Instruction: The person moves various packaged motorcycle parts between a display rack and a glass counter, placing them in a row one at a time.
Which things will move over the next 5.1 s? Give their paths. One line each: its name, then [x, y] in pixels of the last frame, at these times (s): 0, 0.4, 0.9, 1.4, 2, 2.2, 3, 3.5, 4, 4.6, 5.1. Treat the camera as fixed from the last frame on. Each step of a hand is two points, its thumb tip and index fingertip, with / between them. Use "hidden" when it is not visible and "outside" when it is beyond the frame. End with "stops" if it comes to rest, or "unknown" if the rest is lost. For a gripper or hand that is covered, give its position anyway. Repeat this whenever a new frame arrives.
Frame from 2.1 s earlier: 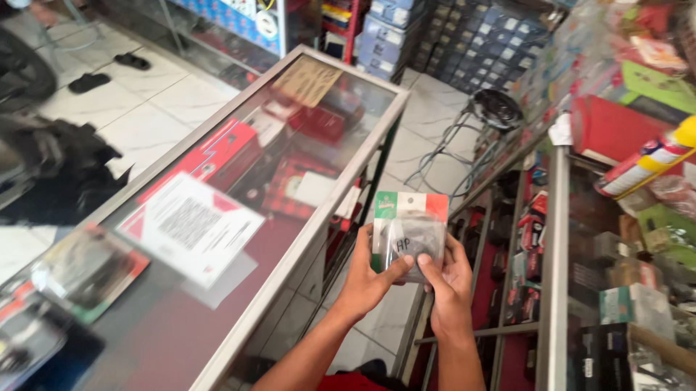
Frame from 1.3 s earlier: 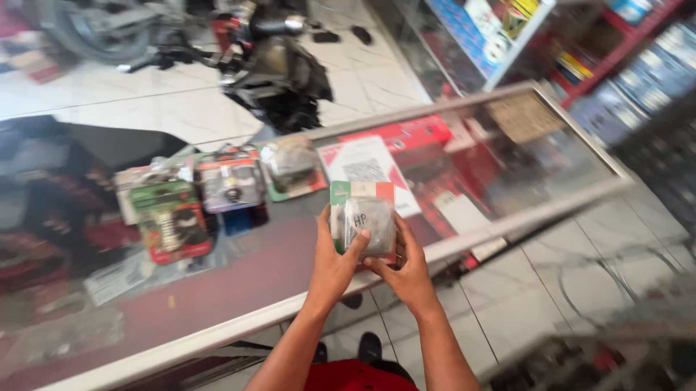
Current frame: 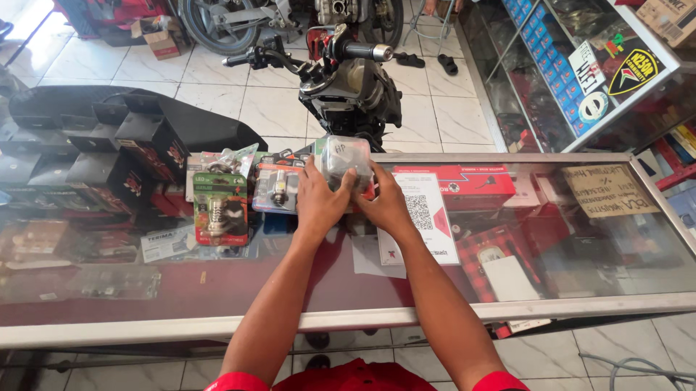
green-white-orange blister pack marked HP: [344, 162] [344, 162] [344, 160] [345, 162] [352, 185] [333, 213] [333, 213] [333, 213] hidden hidden hidden
left hand: [353, 173]/[308, 157] [352, 174]/[308, 159] [341, 168]/[312, 157] [344, 170]/[315, 158] [376, 197]/[346, 167] [399, 222]/[385, 189] [454, 333]/[464, 297] outside outside outside unknown
right hand: [351, 192]/[365, 161] [351, 193]/[364, 160] [350, 194]/[365, 160] [353, 195]/[368, 161] [385, 204]/[399, 180] [400, 227]/[412, 203] [466, 334]/[489, 313] outside outside outside unknown

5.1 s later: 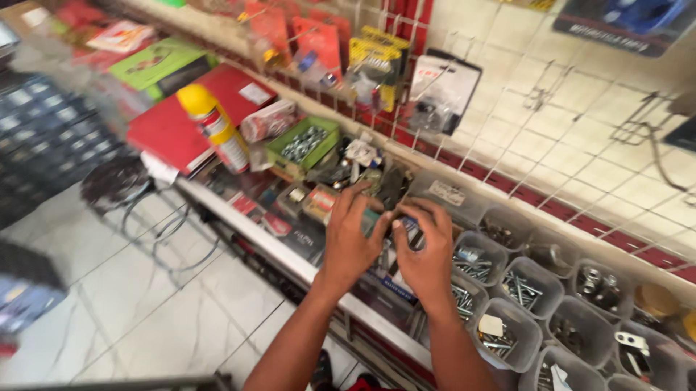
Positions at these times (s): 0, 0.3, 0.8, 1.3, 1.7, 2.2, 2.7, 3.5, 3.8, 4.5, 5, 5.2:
white CRT blister pack: [440, 96] [440, 96] [425, 83] [417, 105] [398, 122] [397, 139] [396, 177] [304, 240] [184, 303] outside outside outside
left hand: [388, 215]/[377, 206] [396, 128]/[385, 96] [410, 91]/[408, 54] [414, 95]/[410, 63] [412, 92]/[405, 96] [409, 108]/[405, 111] [398, 194]/[394, 178] [318, 262]/[308, 245] [207, 317]/[202, 301] outside outside outside
right hand: [397, 223]/[402, 208] [430, 159]/[453, 133] [435, 121]/[452, 104] [441, 123]/[435, 115] [423, 137]/[420, 122] [428, 152]/[424, 138] [422, 192]/[416, 174] [327, 258]/[326, 232] [222, 311]/[221, 271] outside outside outside

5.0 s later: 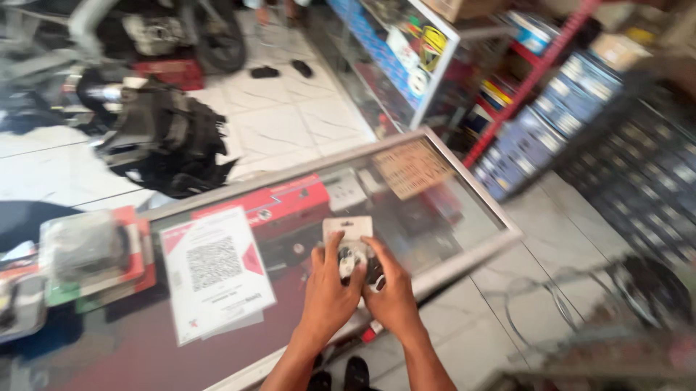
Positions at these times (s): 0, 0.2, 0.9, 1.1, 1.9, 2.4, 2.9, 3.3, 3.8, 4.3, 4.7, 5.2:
white CRT blister pack: [350, 249] [344, 238] [321, 201] [312, 194] [306, 181] [305, 182] [300, 179] [298, 169] stops
left hand: [360, 267]/[339, 231] [351, 265]/[325, 227] [314, 227]/[298, 194] [305, 219]/[291, 188] [306, 205]/[290, 184] [307, 208]/[290, 189] [314, 207]/[301, 186] [359, 232]/[357, 205] [440, 284]/[453, 263] outside/[591, 390] outside outside
right hand: [359, 276]/[363, 236] [353, 267]/[351, 228] [323, 226]/[323, 187] [316, 216]/[316, 177] [314, 201]/[312, 164] [315, 203]/[312, 167] [325, 207]/[326, 176] [363, 232]/[362, 205] [450, 290]/[461, 268] outside outside outside

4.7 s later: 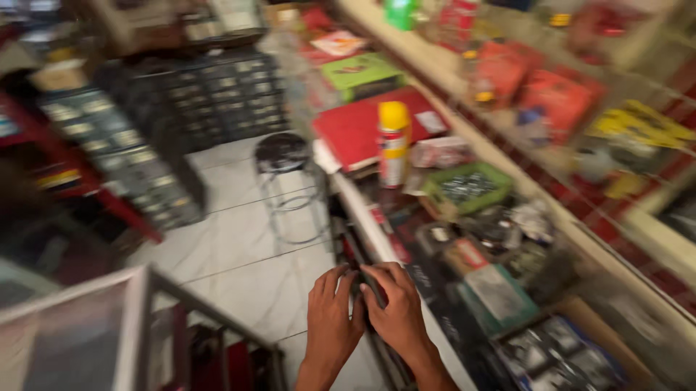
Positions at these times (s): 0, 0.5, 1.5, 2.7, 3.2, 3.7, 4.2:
black blister pack with chrome part: [672, 219] [672, 219] outside [589, 257] [448, 255] [333, 263] [195, 308]
left hand: [358, 298]/[352, 272] [476, 297]/[481, 272] outside [587, 279]/[589, 261] [448, 269]/[449, 261] [330, 277]/[333, 271] [189, 323]/[194, 319]
right hand: [365, 287]/[365, 266] [499, 296]/[510, 280] outside [620, 292]/[617, 279] [457, 280]/[465, 260] [341, 289]/[349, 255] [199, 332]/[213, 283]

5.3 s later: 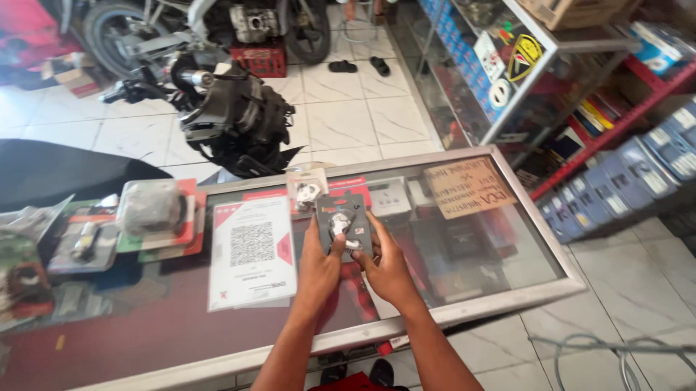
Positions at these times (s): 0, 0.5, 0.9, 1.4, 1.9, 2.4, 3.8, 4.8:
black blister pack with chrome part: [344, 226] [303, 173] [305, 174] [302, 174] [302, 175] [306, 178] hidden hidden
left hand: [341, 233]/[319, 208] [301, 185]/[278, 167] [306, 184]/[279, 171] [304, 184]/[276, 170] [305, 189]/[278, 171] [335, 205]/[315, 174] outside outside
right hand: [355, 253]/[366, 211] [313, 193]/[325, 159] [315, 192]/[325, 166] [316, 192]/[328, 166] [317, 194]/[329, 170] [341, 204]/[354, 175] outside unknown

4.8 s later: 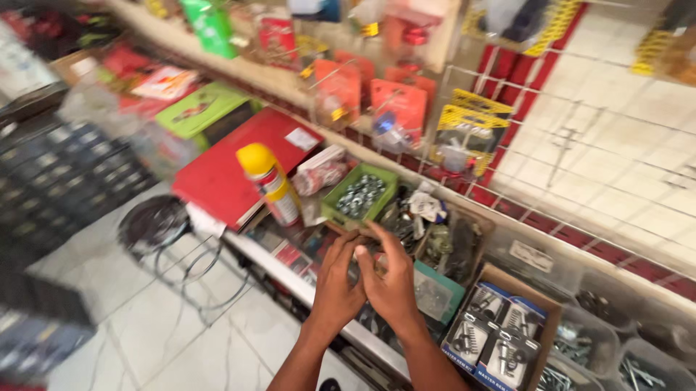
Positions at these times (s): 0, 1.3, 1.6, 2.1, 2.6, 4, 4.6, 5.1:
yellow Fanom blister pack with red part: [468, 142] [468, 151] [461, 163] [459, 181] [464, 192] [174, 377] outside outside
left hand: [367, 267]/[363, 235] [466, 185]/[437, 137] [459, 198]/[435, 156] [458, 218]/[441, 176] [456, 231]/[444, 186] outside/[176, 380] outside outside
right hand: [360, 247]/[367, 220] [468, 190]/[508, 162] [460, 204]/[497, 177] [459, 229]/[499, 199] [454, 241]/[500, 207] [213, 386]/[214, 339] outside outside

